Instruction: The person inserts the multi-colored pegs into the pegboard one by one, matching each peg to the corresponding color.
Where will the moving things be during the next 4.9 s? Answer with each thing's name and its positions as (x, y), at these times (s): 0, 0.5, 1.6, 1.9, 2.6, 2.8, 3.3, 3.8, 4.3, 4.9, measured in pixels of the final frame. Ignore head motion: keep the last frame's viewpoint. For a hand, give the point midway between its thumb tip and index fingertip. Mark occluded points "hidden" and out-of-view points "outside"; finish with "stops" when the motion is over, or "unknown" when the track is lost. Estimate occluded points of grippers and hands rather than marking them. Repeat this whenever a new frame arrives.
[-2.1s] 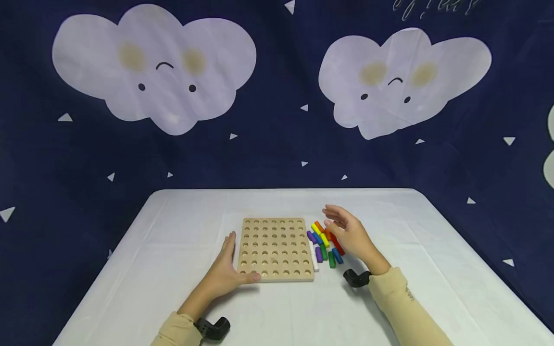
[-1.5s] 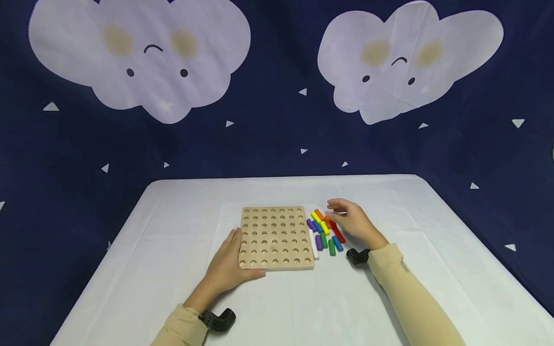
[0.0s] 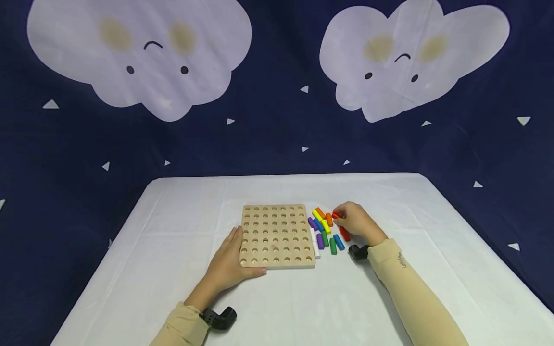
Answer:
red peg: (336, 216) (334, 202) (293, 201) stops
red peg: (345, 234) (345, 234) (345, 234) (345, 234) (345, 234) (345, 234) (345, 234) (343, 231) (344, 227) (320, 197)
right hand: (335, 217) (333, 206) (292, 203) (291, 204) (291, 205) (295, 200) (331, 208) (343, 231) (342, 226) (319, 200)

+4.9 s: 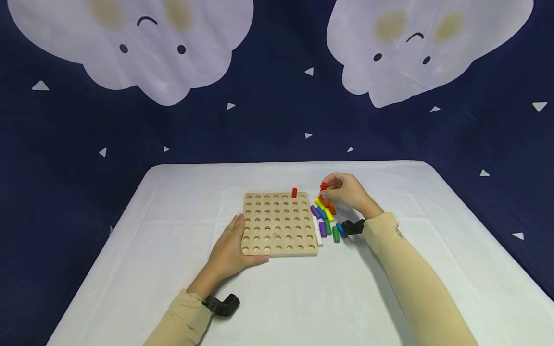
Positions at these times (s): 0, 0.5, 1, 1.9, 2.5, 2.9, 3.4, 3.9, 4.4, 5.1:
red peg: (324, 186) (305, 189) stops
orange peg: (332, 208) hidden hidden (332, 206) (333, 205) (335, 194) (312, 190) (297, 195) (295, 199) (295, 200)
right hand: (322, 190) (304, 191) (303, 195) (334, 207) (336, 208) (334, 200) (310, 195) (296, 201) (294, 204) (324, 196)

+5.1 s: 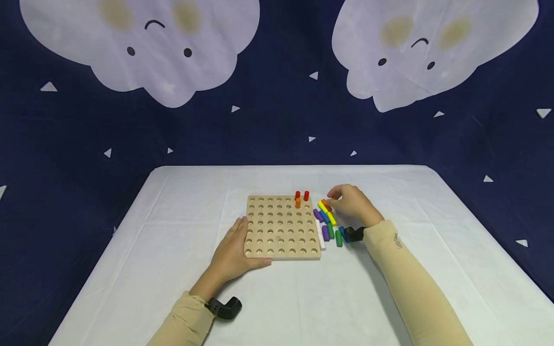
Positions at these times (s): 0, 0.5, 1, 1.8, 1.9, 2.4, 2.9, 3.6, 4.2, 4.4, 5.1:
orange peg: (327, 205) (330, 204) (338, 197) (319, 192) (316, 193) (311, 196) (307, 200) stops
yellow peg: (323, 207) (323, 207) (323, 207) (323, 207) (323, 207) (323, 207) (323, 207) (323, 207) (324, 205) (327, 205) (336, 193)
right hand: (327, 199) (331, 207) (337, 200) (318, 197) (316, 197) (309, 202) (307, 205) (313, 199) (325, 205) (327, 208) (336, 196)

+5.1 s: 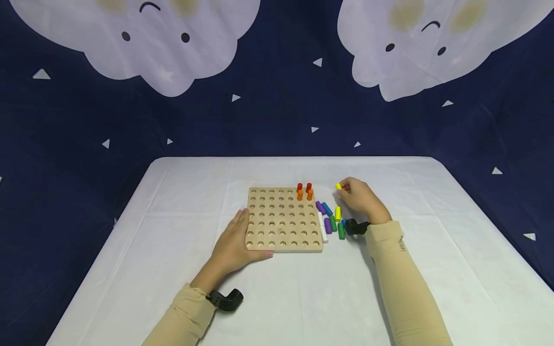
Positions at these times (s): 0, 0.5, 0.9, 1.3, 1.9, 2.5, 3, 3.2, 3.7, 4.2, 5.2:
yellow peg: (339, 186) (340, 179) (327, 180) (310, 187) (303, 199) stops
yellow peg: (338, 213) (338, 213) (338, 213) (338, 213) (338, 213) (338, 213) (338, 213) (338, 213) (338, 213) (338, 214) (344, 201)
right hand: (340, 189) (338, 179) (325, 182) (308, 189) (301, 201) (300, 203) (299, 205) (299, 205) (314, 193) (343, 210) (347, 205)

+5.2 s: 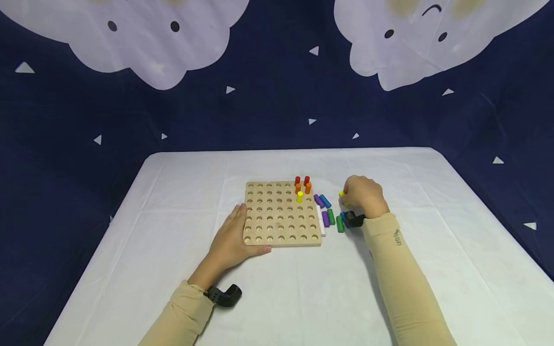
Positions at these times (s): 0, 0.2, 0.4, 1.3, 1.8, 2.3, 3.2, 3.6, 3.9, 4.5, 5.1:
yellow peg: (342, 195) (342, 191) (338, 186) (328, 180) (314, 189) (310, 194) stops
blue peg: (325, 201) (325, 201) (325, 201) (325, 201) (325, 201) (325, 201) (325, 201) (324, 199) (326, 196) (335, 194) (337, 193)
right hand: (346, 198) (344, 194) (341, 189) (328, 183) (315, 193) (311, 197) (329, 193) (328, 199) (330, 199) (338, 197) (337, 196)

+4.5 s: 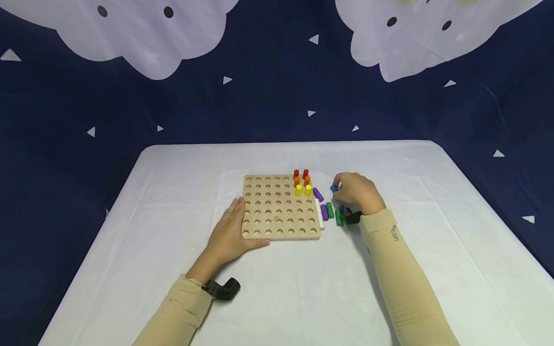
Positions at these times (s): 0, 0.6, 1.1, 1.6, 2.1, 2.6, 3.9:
blue peg: (334, 188) (337, 187) (336, 183) (327, 182) (307, 190) (301, 194) (299, 198)
right hand: (337, 191) (336, 190) (337, 186) (328, 185) (307, 194) (300, 197) (307, 190)

